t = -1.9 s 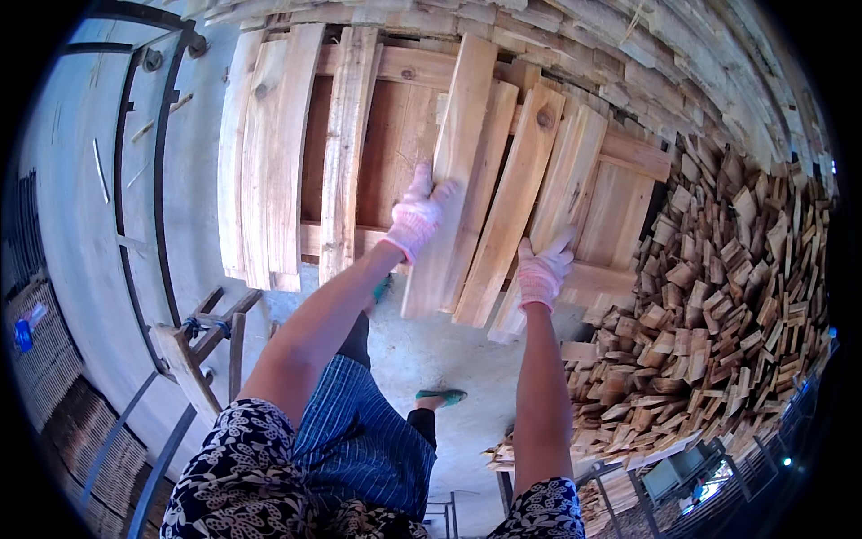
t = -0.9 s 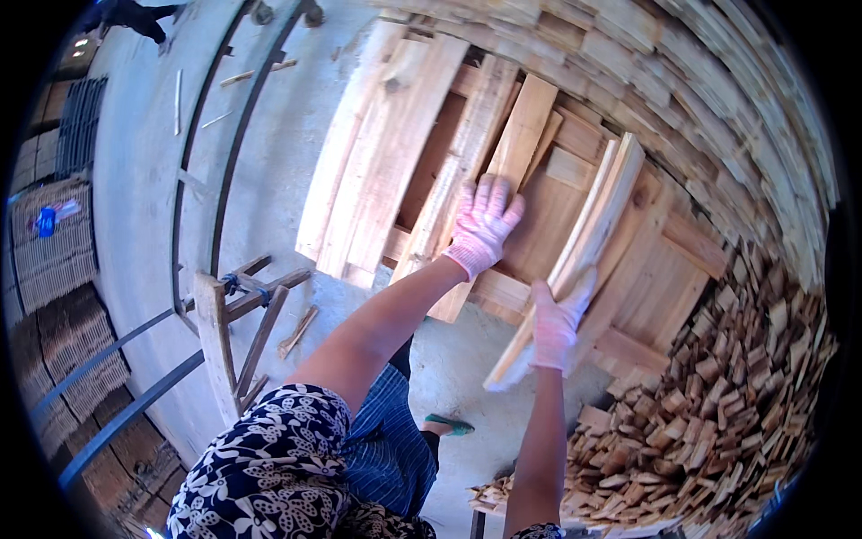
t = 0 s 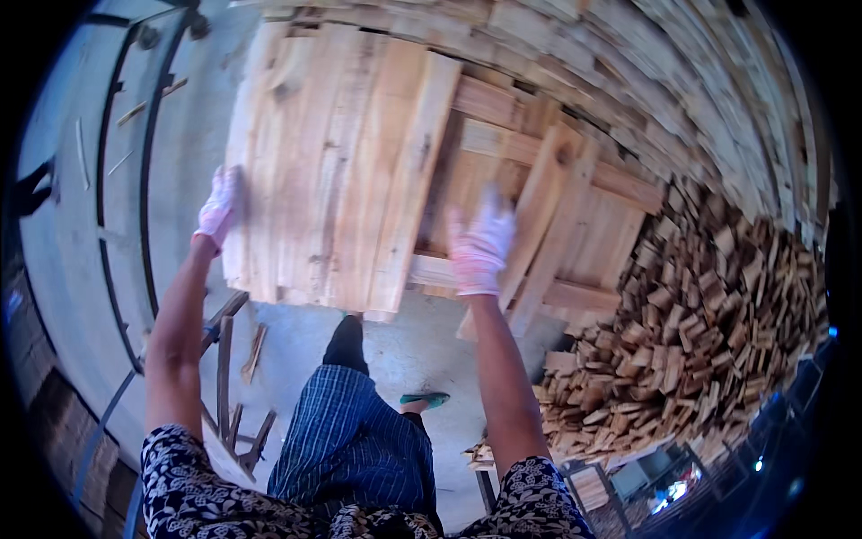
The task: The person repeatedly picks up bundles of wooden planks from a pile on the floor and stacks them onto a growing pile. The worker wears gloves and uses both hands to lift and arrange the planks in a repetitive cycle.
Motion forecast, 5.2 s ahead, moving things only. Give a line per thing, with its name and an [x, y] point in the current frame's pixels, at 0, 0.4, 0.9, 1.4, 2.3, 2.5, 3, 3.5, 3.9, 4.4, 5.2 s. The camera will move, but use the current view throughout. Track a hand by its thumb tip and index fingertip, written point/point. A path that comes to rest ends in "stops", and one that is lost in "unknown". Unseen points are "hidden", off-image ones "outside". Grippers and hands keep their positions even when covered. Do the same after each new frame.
orange plank with dark knot: [529, 222] [529, 222] [521, 232] [434, 187] stops
light brown wooden plank: [558, 236] [574, 242] [530, 232] [508, 211] [467, 202] stops
bundle of pale planks: hidden hidden hidden hidden hidden hidden [528, 451] [525, 459] [517, 454] [508, 464] [481, 475]
left hand: [237, 171]/[229, 166] [238, 164]/[228, 158] [243, 160]/[231, 156] [243, 164]/[233, 161] [363, 224]/[374, 196] [410, 326]/[418, 313] [501, 441]/[505, 424] [493, 460]/[497, 439] [502, 458]/[502, 438] [478, 460]/[479, 452] [461, 478]/[455, 449]
right hand: [458, 215]/[495, 192] [548, 265]/[587, 254] [488, 246]/[543, 235] [475, 233]/[509, 212] [427, 432]/[428, 425] [434, 459]/[433, 454] [512, 460]/[510, 461] [508, 459]/[502, 460] [512, 461]/[500, 455] [489, 471]/[481, 454] [461, 474]/[453, 453]

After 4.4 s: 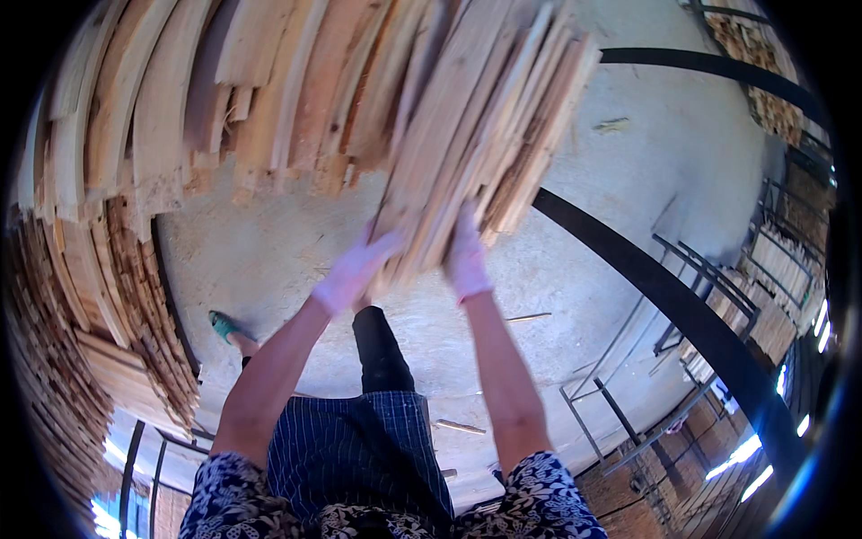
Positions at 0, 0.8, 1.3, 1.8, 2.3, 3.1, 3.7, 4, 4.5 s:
bundle of pale planks: [451, 155] [339, 310] [182, 402] [75, 281] [87, 290] [94, 291] [67, 257] [70, 240] [63, 227]
left hand: [392, 252]/[398, 230] [323, 358]/[319, 317] [201, 436]/[209, 398] [100, 320]/[109, 310] [129, 334]/[130, 339] [129, 331]/[117, 340] [133, 343]/[121, 339] [133, 340]/[127, 338] [122, 330]/[118, 329]
right hand: [473, 206]/[450, 201] [379, 320]/[354, 304] [208, 403]/[220, 381] [70, 293]/[78, 259] [87, 260]/[78, 240] [104, 306]/[86, 284] [113, 321]/[102, 305] [86, 235]/[69, 217] [77, 226]/[64, 195]

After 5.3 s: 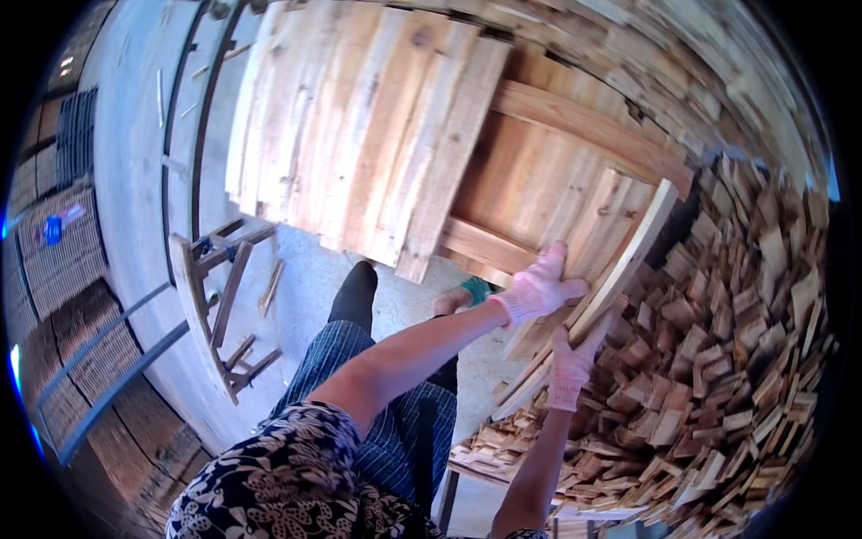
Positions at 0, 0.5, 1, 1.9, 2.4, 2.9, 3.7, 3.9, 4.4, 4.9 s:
knotty wooden slats: [572, 256] [289, 179] [286, 177] [310, 243] [299, 246] [315, 197] [345, 204] [321, 190] stops
pale yellow wooden slats: [599, 296] [400, 113] [410, 112] [391, 31] [365, 29] [379, 21] stops
left hand: [579, 282]/[555, 252] [286, 147]/[279, 145] [299, 169]/[277, 171] [308, 241]/[324, 240] [302, 232]/[319, 233] [286, 222]/[277, 206] [269, 193]/[284, 151] [313, 237]/[326, 204] [430, 450]/[436, 426] [471, 436]/[465, 414]
right hand: [559, 325]/[607, 310] [410, 164]/[421, 109] [423, 170]/[438, 119] [396, 53]/[375, 17] [368, 64]/[350, 39] [356, 225]/[331, 193] [305, 253]/[320, 230] [373, 350]/[390, 340] [457, 462]/[461, 462] [483, 465]/[476, 456]

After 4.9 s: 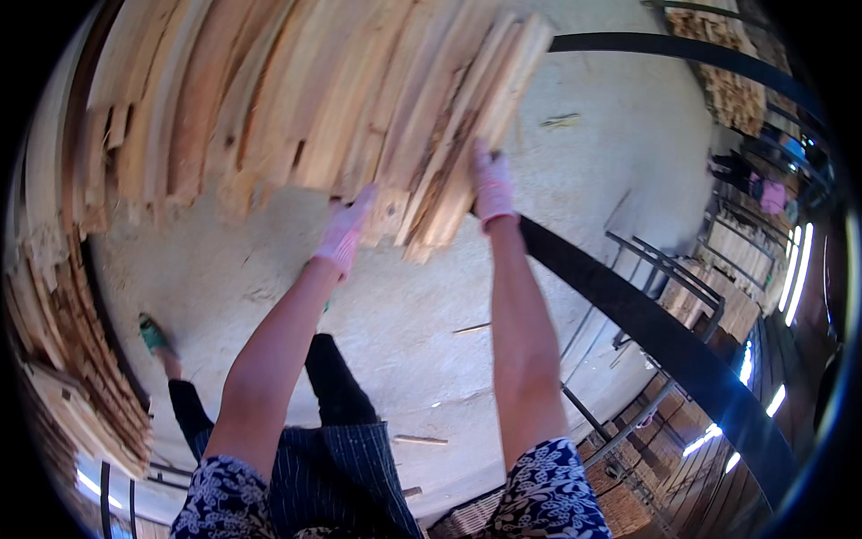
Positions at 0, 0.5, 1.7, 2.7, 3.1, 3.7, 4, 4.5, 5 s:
bundle of planks with bark edge: [451, 135] [454, 130] [433, 201] [328, 336] [277, 390] [53, 385] [24, 306] [24, 297] [27, 289]
left hand: [369, 189]/[356, 196] [402, 173]/[377, 194] [402, 268]/[367, 219] [278, 428]/[250, 379] [243, 485]/[224, 442] [102, 454]/[108, 424] [59, 346]/[71, 336] [34, 315]/[39, 323] [39, 327]/[49, 336]
right hand: [474, 141]/[477, 151] [454, 148]/[492, 155] [442, 263]/[410, 248] [347, 357]/[310, 345] [312, 402]/[292, 390] [50, 380]/[56, 350] unknown

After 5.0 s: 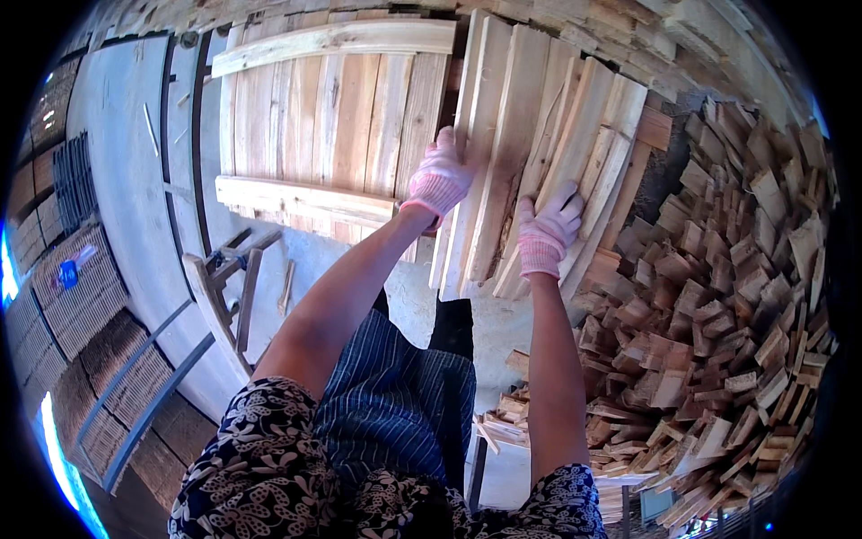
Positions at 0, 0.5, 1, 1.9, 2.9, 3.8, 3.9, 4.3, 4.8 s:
bundle of planks with bark edge: [539, 162] [557, 168] [547, 169] [548, 180] [492, 154] [485, 215] stops
whitish wooden planks: [466, 155] [386, 160] [338, 142] [310, 138] [305, 138] [305, 194] [312, 197] stops
left hand: [481, 162]/[449, 134] [398, 186]/[373, 176] [334, 175]/[317, 143] [398, 146]/[390, 120] [329, 149]/[297, 113] [366, 162]/[369, 136] [389, 241]/[395, 224] [477, 391]/[470, 385] [482, 413]/[479, 395]
right hand: [524, 201]/[575, 184] [526, 203]/[575, 185] [521, 210]/[565, 185] [579, 219]/[625, 206] [566, 174]/[600, 156] [416, 406]/[423, 402] [428, 411]/[432, 410] [487, 423]/[486, 428] [522, 443]/[515, 443]

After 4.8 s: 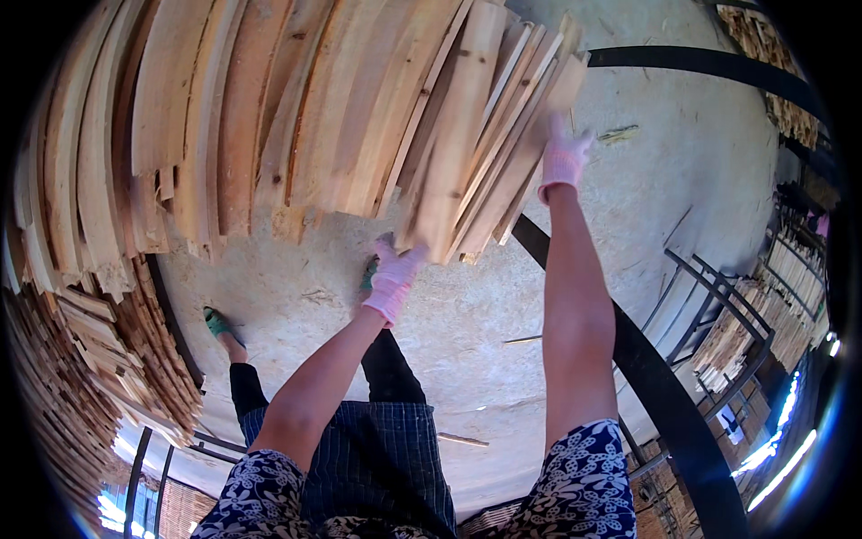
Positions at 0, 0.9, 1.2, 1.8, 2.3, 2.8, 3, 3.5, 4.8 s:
bundle of pinkish planks: [485, 141] [466, 150] [456, 160] [382, 246] [295, 330] [293, 343] [293, 346] [145, 452] [147, 428]
narrow wooden plank: hidden hidden hidden hidden [377, 347] [427, 331] stops
left hand: [414, 239]/[398, 234] [454, 210]/[421, 195] [439, 201]/[418, 192] [343, 262]/[351, 247] [286, 316]/[309, 308] [292, 369]/[306, 314] [313, 349]/[311, 285] [190, 435]/[191, 367] [121, 406]/[129, 405]
right hand: [552, 120]/[577, 136] [524, 163]/[508, 159] [511, 172]/[511, 169] [414, 275]/[408, 261] [378, 353]/[361, 325] [408, 321]/[391, 299] [408, 322]/[392, 302] [277, 400]/[274, 381] [407, 302]/[436, 302]

